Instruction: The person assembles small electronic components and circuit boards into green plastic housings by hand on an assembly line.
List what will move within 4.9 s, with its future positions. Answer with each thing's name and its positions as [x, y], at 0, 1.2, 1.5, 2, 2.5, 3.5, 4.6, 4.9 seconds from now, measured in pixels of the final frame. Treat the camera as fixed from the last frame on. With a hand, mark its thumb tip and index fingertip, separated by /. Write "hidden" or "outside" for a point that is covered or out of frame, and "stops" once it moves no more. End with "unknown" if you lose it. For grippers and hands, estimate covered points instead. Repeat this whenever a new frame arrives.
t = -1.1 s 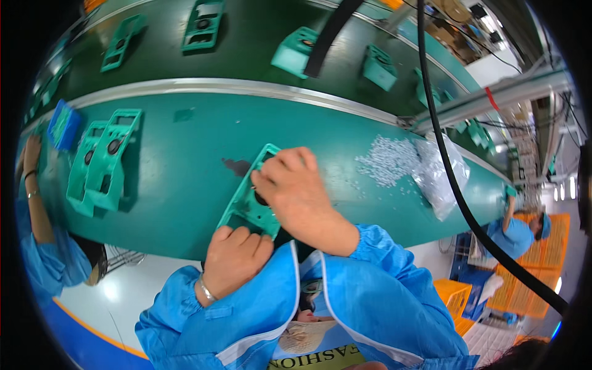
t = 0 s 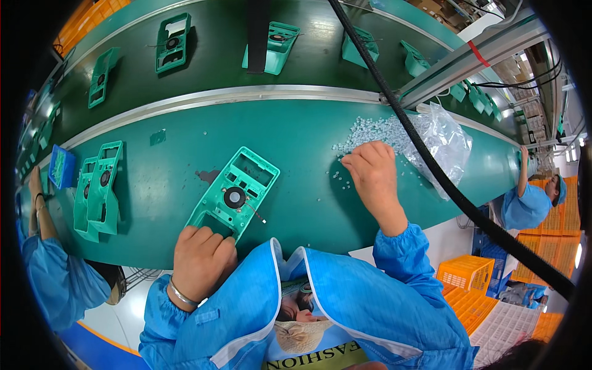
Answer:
green plastic housing with speaker: [233, 198] [232, 199] [229, 199] [222, 202] [218, 204] [212, 209] [146, 61] [154, 64]
left hand: [227, 251]/[228, 246] [220, 250]/[222, 244] [216, 249]/[218, 243] [214, 243]/[216, 237] [217, 243]/[218, 237] [209, 254]/[211, 248] [157, 77]/[153, 77] [166, 94]/[151, 94]
right hand: [346, 165]/[347, 161] [347, 164]/[348, 161] [343, 168]/[343, 163] [255, 216]/[250, 211] [253, 217]/[245, 212] [222, 140]/[219, 134] [225, 133]/[226, 130] [288, 160]/[290, 161]

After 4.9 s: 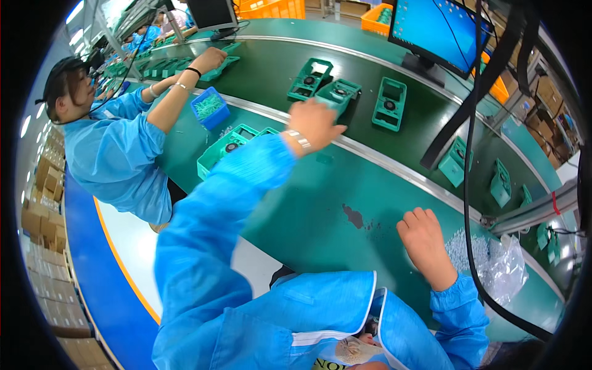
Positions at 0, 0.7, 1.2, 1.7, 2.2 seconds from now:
green plastic housing with speaker: [266, 134] [265, 170] [325, 224] [330, 230] [343, 237]
left hand: [336, 128]/[323, 119] [260, 199]/[268, 180] [314, 261]/[329, 250] [314, 274]/[314, 259] [327, 281]/[325, 278]
right hand: [401, 230]/[403, 231] [395, 239]/[397, 234] [396, 242]/[398, 239] [400, 244]/[399, 240] [357, 221]/[356, 217]

